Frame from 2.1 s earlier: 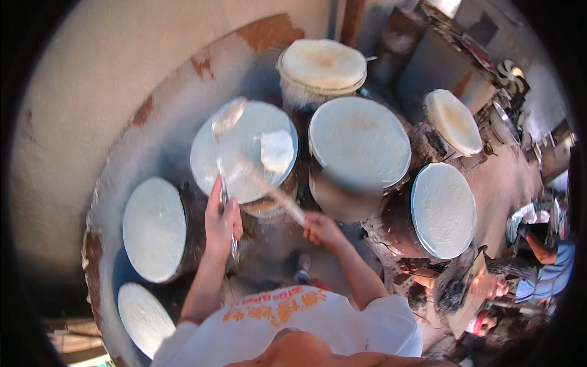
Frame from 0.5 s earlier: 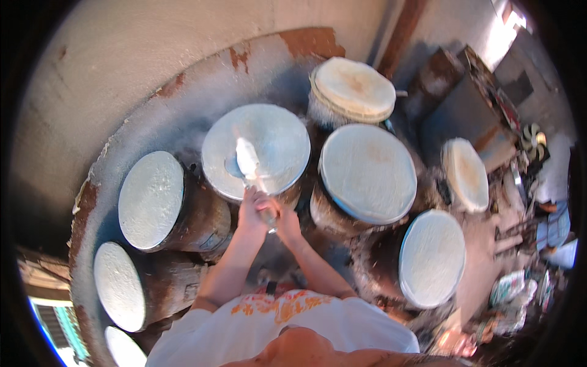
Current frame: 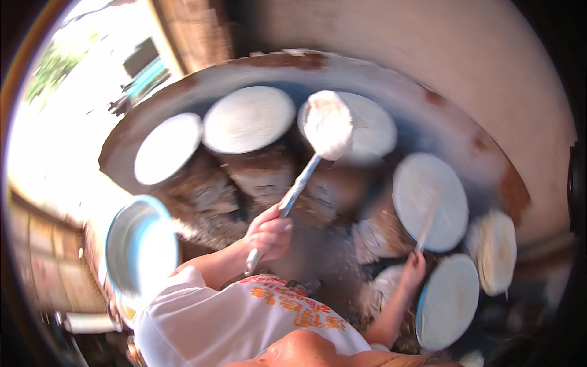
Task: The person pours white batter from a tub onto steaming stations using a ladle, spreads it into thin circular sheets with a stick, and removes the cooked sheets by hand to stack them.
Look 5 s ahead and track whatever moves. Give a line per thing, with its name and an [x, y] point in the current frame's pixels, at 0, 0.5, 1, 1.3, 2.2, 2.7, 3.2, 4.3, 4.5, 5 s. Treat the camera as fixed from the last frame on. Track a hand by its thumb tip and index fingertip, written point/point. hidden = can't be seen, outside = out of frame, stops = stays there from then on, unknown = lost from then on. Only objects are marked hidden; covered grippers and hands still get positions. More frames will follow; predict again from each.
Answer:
long flat wooden stick: [427, 225] [307, 200] [429, 285] [444, 286] [479, 315] [465, 349] outside outside hidden hidden
thin round cooked sheet: [449, 301] [449, 301] [449, 301] [450, 304] [470, 309] [442, 311] outside outside outside outside
left hand: [271, 202]/[260, 224] [162, 214]/[165, 218] [239, 177]/[238, 172] [389, 232]/[399, 225] [474, 290]/[478, 290] [412, 296]/[417, 299] outside outside outside outside
right hand: [406, 255]/[411, 252] [301, 255]/[306, 251] [417, 325]/[421, 323] [425, 328]/[431, 325] [444, 349]/[449, 350] [426, 353]/[423, 358] outside outside outside outside

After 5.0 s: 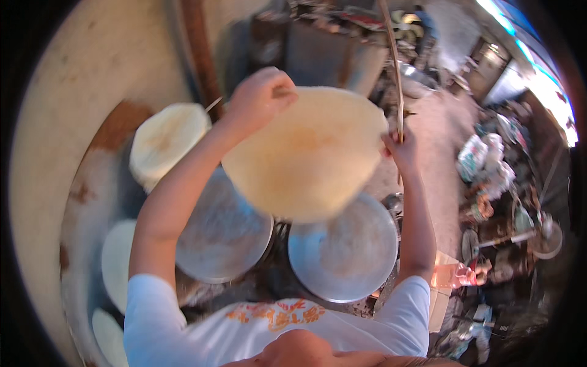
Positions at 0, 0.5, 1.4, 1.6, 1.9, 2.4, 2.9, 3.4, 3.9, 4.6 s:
long flat wooden stick: [396, 73] [387, 119] [172, 319] outside outside outside outside hidden outside [217, 339]
thin round cooked sheet: [303, 151] [335, 125] hidden hidden hidden hidden hidden hidden hidden [323, 120]
left hand: [293, 101]/[286, 97] [289, 144]/[295, 137] outside outside outside outside outside unknown
right hand: [387, 138]/[395, 142] [367, 152]/[364, 144] [219, 330]/[228, 329] outside outside outside outside unknown

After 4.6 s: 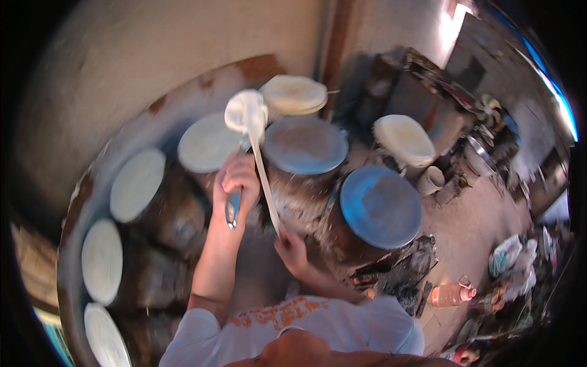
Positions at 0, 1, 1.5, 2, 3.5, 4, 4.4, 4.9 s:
metal ladle: [242, 149] [307, 137] [295, 129] [282, 131] [270, 159] [263, 159] [253, 160] [271, 160]
long flat wooden stick: [266, 183] [328, 162] [323, 143] [330, 145] [302, 141] [291, 136] [301, 149] [315, 146]
left hand: [228, 154]/[222, 170] [293, 152]/[302, 142] [283, 141]/[291, 131] [272, 149]/[278, 134] [262, 183]/[262, 168] [260, 186]/[256, 174] [253, 181]/[249, 170] [269, 185]/[266, 173]
right hand: [274, 238]/[275, 222] [310, 194]/[319, 183] [315, 174]/[320, 165] [326, 174]/[328, 166] [326, 153]/[322, 149] [320, 149]/[316, 144] [330, 157]/[324, 151] [347, 171]/[340, 163]

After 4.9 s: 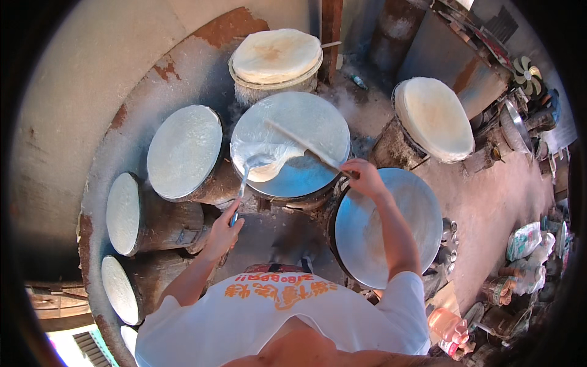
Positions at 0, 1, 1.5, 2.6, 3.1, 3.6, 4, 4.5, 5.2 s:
metal ladle: [243, 185] [156, 187] [209, 186] [262, 167] [270, 205] [220, 217] [376, 278] [420, 263] [408, 212]
long flat wooden stick: [307, 147] [288, 178] [313, 163] [311, 182] [283, 196] [305, 178] [416, 267] [415, 269] [426, 243]
left hand: [243, 226]/[239, 204] [161, 226]/[162, 194] [213, 223]/[210, 190] [261, 162]/[256, 170] [268, 205]/[264, 211] [213, 211]/[210, 228] [363, 275]/[347, 297] [416, 260]/[409, 265] [407, 225]/[415, 207]
right hand: [354, 183]/[344, 171] [273, 199]/[278, 193] [313, 200]/[317, 192] [342, 217]/[339, 207] [306, 224]/[307, 211] [318, 220]/[317, 212] [390, 293]/[402, 283] [381, 292]/[393, 285] [393, 275]/[404, 267]

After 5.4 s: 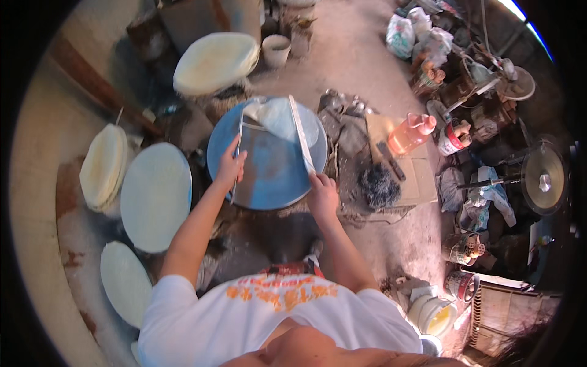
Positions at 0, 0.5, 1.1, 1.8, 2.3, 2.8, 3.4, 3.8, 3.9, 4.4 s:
metal ladle: [238, 142] [214, 168] [239, 202] [269, 204] [274, 213] [261, 236] [213, 236] [191, 276] [196, 273] [224, 245]
long flat wooden stick: [302, 139] [270, 138] [256, 147] [259, 156] [252, 148] [281, 174] [227, 206] [273, 208] [288, 202] [304, 181]
left hand: [245, 158]/[239, 142] [225, 185]/[215, 168] [258, 219]/[240, 205] [291, 238]/[273, 221] [298, 249]/[280, 233] [284, 252]/[265, 241] [242, 265]/[214, 245] [222, 301]/[196, 278] [226, 301]/[201, 279] [250, 274]/[227, 250]
right hand: [312, 188]/[309, 175] [301, 173]/[294, 164] [305, 155]/[295, 151] [303, 147]/[292, 145] [297, 144]/[288, 143] [328, 153]/[314, 152] [249, 226]/[247, 218] [277, 240]/[279, 230] [285, 228]/[286, 220] [325, 209]/[320, 199]

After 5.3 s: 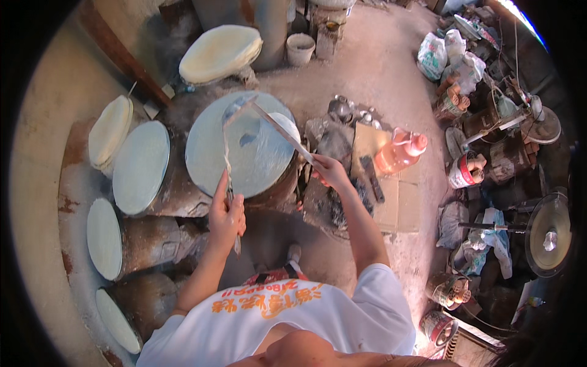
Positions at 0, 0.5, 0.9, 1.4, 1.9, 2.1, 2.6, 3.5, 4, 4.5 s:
metal ladle: [227, 165] [229, 137] [215, 150] [234, 187] [186, 233] [190, 352] outside hidden hidden hidden
long flat wooden stick: [284, 134] [277, 136] [274, 135] [243, 165] [271, 139] [226, 288] outside outside outside [107, 365]
thin round cooked sheet: [117, 320] [117, 320] [117, 320] [117, 320] [117, 320] [117, 320] [117, 320] outside outside [168, 364]
left hand: [240, 196]/[227, 173] [230, 148]/[230, 135] [214, 154]/[211, 155] [241, 179]/[240, 191] [193, 261]/[203, 279] outside outside outside outside outside
right hand: [314, 167]/[310, 157] [306, 172]/[301, 158] [309, 165]/[304, 154] [272, 203]/[270, 191] [303, 176]/[298, 171] [264, 260]/[253, 260] outside outside [135, 361]/[135, 357] [126, 359]/[121, 355]

